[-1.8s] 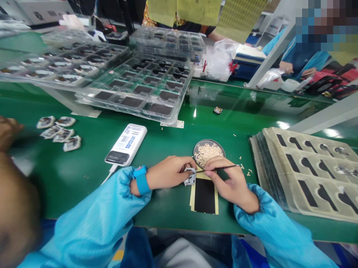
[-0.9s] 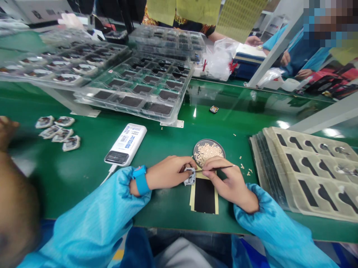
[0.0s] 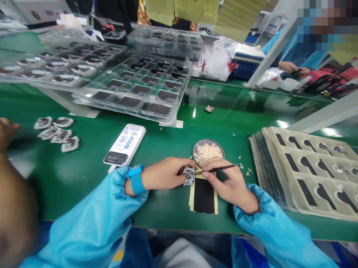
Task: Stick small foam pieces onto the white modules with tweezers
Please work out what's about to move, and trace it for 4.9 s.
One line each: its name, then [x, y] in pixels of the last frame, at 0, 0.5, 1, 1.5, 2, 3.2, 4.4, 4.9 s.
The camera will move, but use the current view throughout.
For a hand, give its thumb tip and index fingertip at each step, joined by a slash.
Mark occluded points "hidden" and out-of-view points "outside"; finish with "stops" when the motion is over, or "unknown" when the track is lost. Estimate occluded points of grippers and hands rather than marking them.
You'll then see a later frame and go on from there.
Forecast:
white plastic module: [189, 176] [189, 176] [193, 168] [196, 163] [196, 168] [199, 158] [201, 159] [201, 159]
black tweezers: [215, 169] [215, 169] [221, 160] outside outside [219, 157] stops
left hand: [187, 175]/[198, 171] [186, 173]/[197, 170] [197, 166]/[197, 160] [206, 167]/[197, 152] [205, 163]/[201, 162] [199, 165]/[203, 149] [203, 167]/[203, 150] [205, 166]/[207, 153]
right hand: [206, 174]/[205, 172] [204, 176]/[203, 172] [214, 162]/[213, 160] outside [355, 159]/[355, 165] [204, 158]/[204, 165] [203, 164]/[208, 156] [203, 163]/[205, 156]

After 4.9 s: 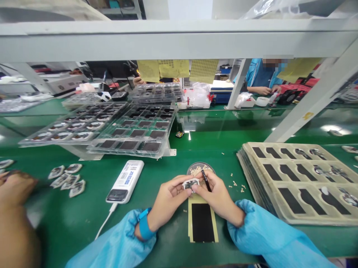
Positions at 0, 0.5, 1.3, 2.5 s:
white plastic module: [191, 184] [194, 185] [193, 183] [186, 189]
black tweezers: [206, 181] [206, 181] [210, 179] [201, 190]
left hand: [193, 190]/[195, 177] [196, 191]/[199, 181] [191, 185]/[195, 175] [188, 194]/[192, 186]
right hand: [193, 187]/[195, 180] [193, 186]/[197, 188] [196, 184]/[197, 177] [193, 195]/[193, 189]

